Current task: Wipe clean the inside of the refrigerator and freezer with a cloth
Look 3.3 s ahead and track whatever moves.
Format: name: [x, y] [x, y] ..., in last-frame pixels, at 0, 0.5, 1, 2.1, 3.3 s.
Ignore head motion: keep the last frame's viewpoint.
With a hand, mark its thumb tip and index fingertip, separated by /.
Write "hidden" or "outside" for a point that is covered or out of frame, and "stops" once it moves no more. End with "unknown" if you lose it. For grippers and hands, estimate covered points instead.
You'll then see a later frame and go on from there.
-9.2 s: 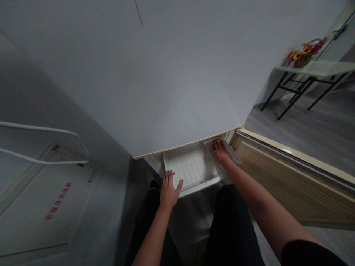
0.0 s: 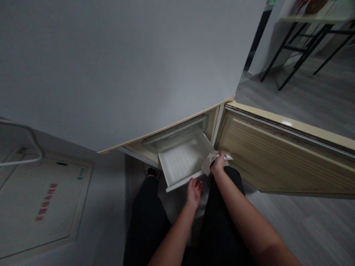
white cleaning cloth: [214, 160] [220, 154] [185, 149] [172, 160] [177, 168]
white plastic freezer drawer: [186, 163] [186, 159] [191, 157] stops
left hand: [194, 178]/[194, 177] [180, 174]/[182, 174] [176, 178]/[172, 172] stops
right hand: [220, 151]/[215, 151] [216, 148]/[210, 152] [175, 151]/[176, 152] [173, 167]/[169, 159] [178, 174]/[174, 171]

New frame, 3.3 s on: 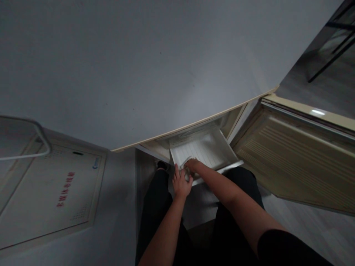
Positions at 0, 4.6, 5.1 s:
white cleaning cloth: [189, 165] [213, 136] [225, 137]
white plastic freezer drawer: [204, 153] [197, 159] [197, 158]
left hand: [189, 176]/[185, 170] [191, 172]/[181, 163] [191, 172]/[182, 163]
right hand: [190, 171]/[186, 168] [216, 134]/[210, 135] unknown

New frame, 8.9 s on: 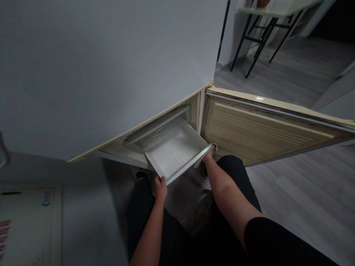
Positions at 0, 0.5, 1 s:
white cleaning cloth: [206, 155] [181, 179] [202, 156]
right hand: [214, 146]/[201, 143] [185, 169]/[170, 170] [202, 157]/[194, 152]

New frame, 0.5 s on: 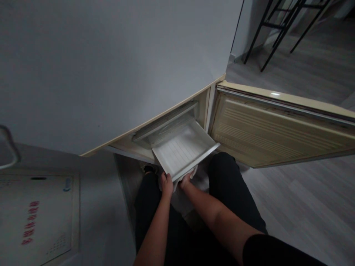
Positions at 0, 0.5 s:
white cleaning cloth: [186, 176] [208, 155]
right hand: [191, 166]/[176, 167] [209, 156]/[200, 151]

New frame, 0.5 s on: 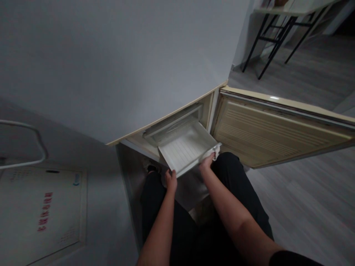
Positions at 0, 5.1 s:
right hand: [211, 154]/[204, 149] [204, 158]/[208, 147]

